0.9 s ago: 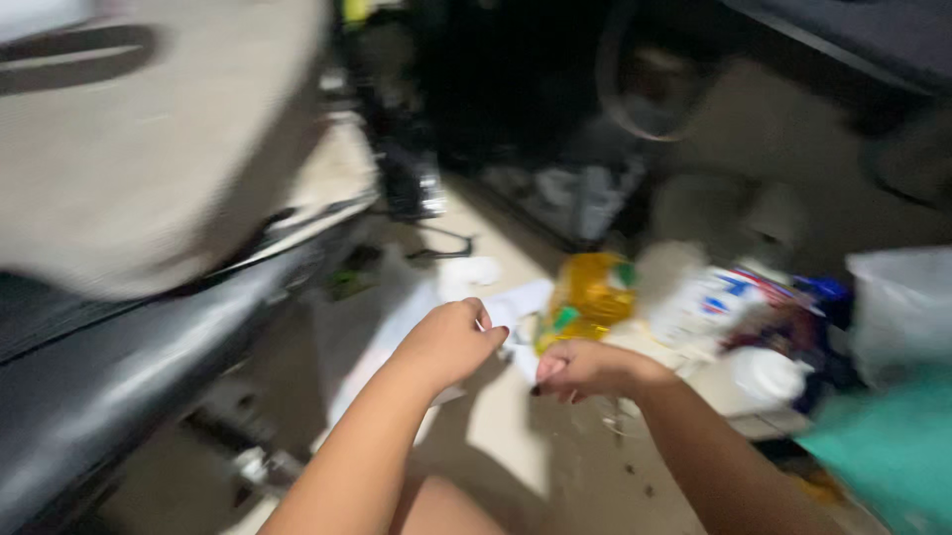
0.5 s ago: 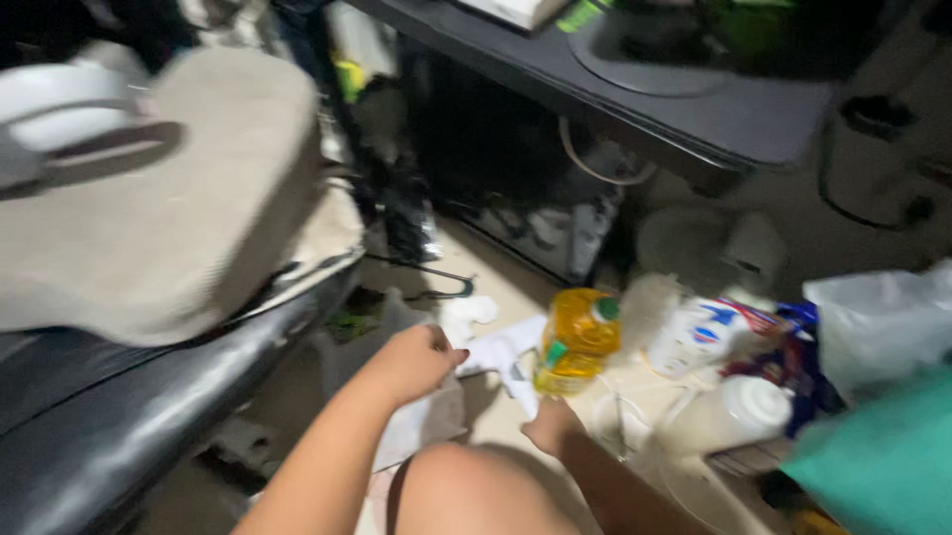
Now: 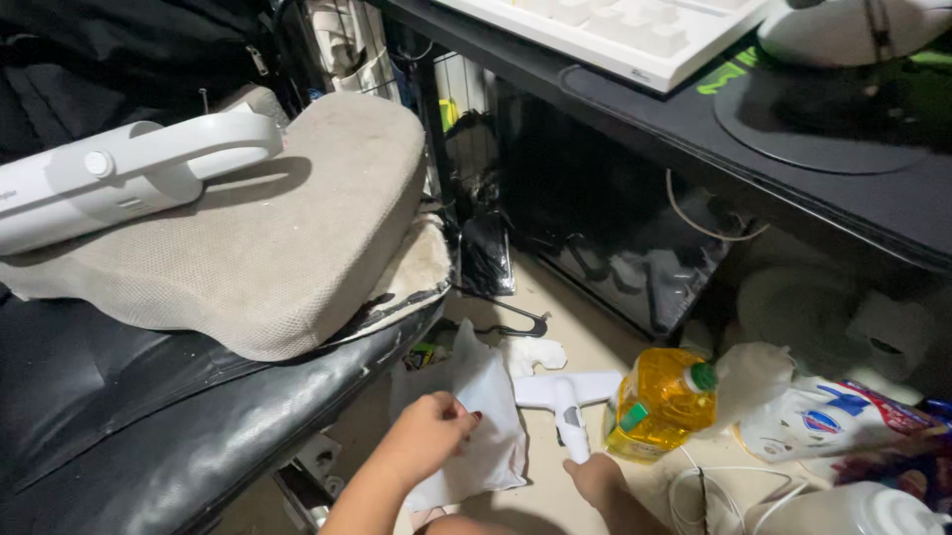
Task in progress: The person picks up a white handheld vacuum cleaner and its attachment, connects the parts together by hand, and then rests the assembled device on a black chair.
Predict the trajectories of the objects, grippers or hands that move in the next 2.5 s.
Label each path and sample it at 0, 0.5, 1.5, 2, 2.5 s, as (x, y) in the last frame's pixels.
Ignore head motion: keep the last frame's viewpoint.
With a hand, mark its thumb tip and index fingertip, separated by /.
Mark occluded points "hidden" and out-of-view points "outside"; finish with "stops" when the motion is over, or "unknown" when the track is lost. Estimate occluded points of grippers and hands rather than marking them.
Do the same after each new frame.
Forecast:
white T-shaped vacuum floor attachment: (565, 401) (550, 318) (1, 299) outside outside
white handheld vacuum cleaner: (101, 178) (101, 178) (101, 178) (101, 178) (267, 194)
left hand: (476, 418)/(463, 429) (483, 365)/(471, 375) (102, 375)/(185, 317) (116, 362)/(159, 331) (111, 361)/(153, 341)
right hand: (562, 455)/(580, 468) (553, 339)/(577, 346) (262, 374)/(276, 363) (160, 192)/(156, 116) (365, 269)/(374, 265)

